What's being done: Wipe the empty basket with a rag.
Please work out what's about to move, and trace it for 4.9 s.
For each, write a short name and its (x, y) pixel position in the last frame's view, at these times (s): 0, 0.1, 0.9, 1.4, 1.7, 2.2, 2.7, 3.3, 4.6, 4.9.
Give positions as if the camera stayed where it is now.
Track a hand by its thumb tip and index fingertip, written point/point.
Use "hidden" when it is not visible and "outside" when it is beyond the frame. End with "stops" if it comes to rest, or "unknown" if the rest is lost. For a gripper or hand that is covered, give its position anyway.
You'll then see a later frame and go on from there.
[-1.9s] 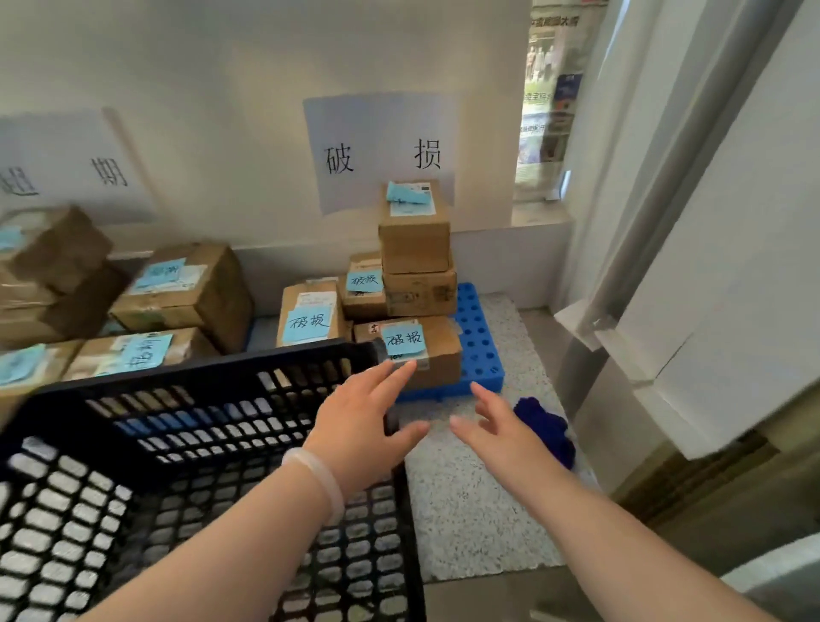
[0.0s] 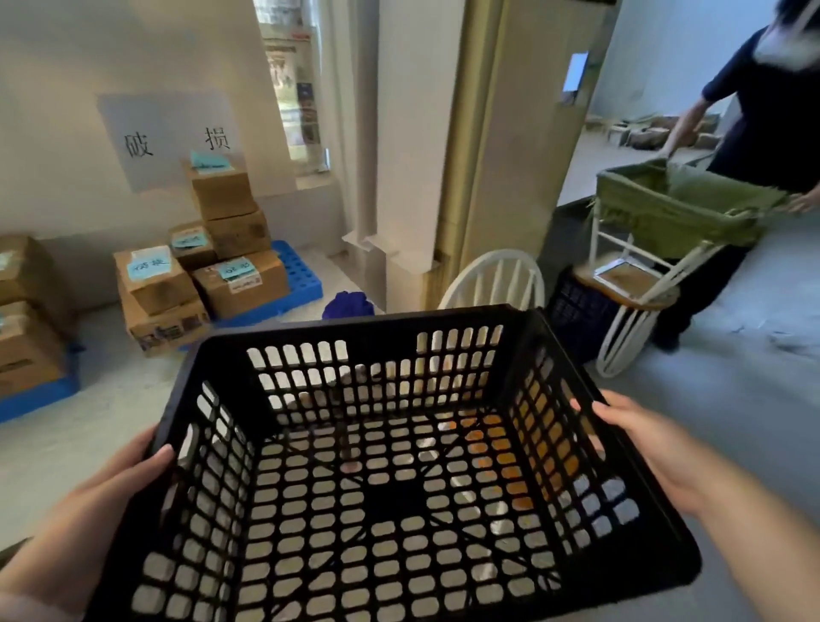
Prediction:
black plastic basket: (391, 475) (457, 486) (575, 414) (577, 383) (576, 382) (493, 461) outside outside hidden hidden
right hand: (585, 406)/(573, 390) (657, 414)/(637, 399) (694, 374)/(686, 369) (646, 340)/(637, 341) (627, 333)/(617, 331) (532, 360)/(522, 358) (324, 446)/(317, 443) outside outside outside

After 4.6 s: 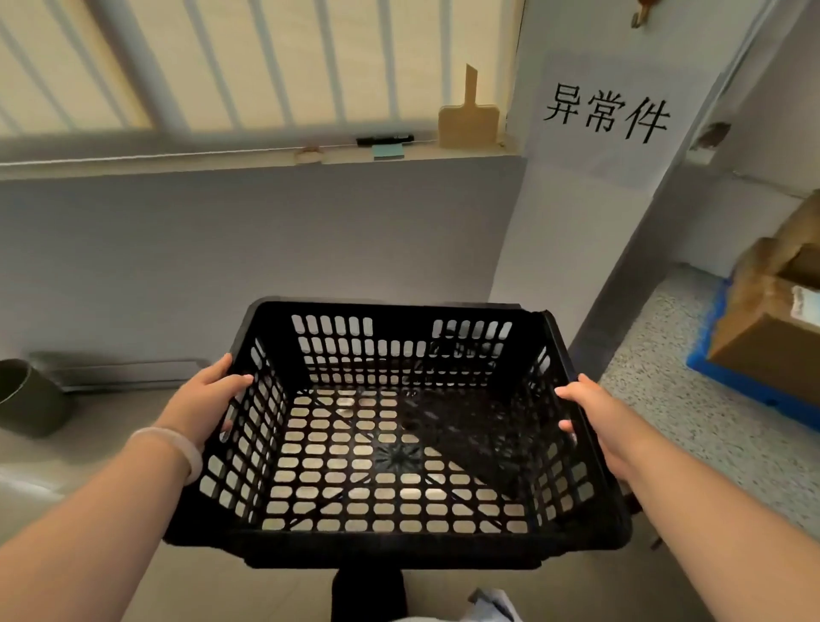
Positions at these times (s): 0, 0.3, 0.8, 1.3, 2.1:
black plastic basket: (401, 436) (404, 356) (457, 320) (478, 325) (479, 343)
left hand: (247, 377)/(232, 351) (298, 296)/(293, 278) (381, 267)/(377, 257) (427, 280)/(428, 273) (440, 306)/(435, 293)
right hand: (554, 385)/(573, 367) (542, 348)/(560, 346) (566, 334)/(586, 338) (555, 349)/(573, 358) (542, 369)/(574, 376)

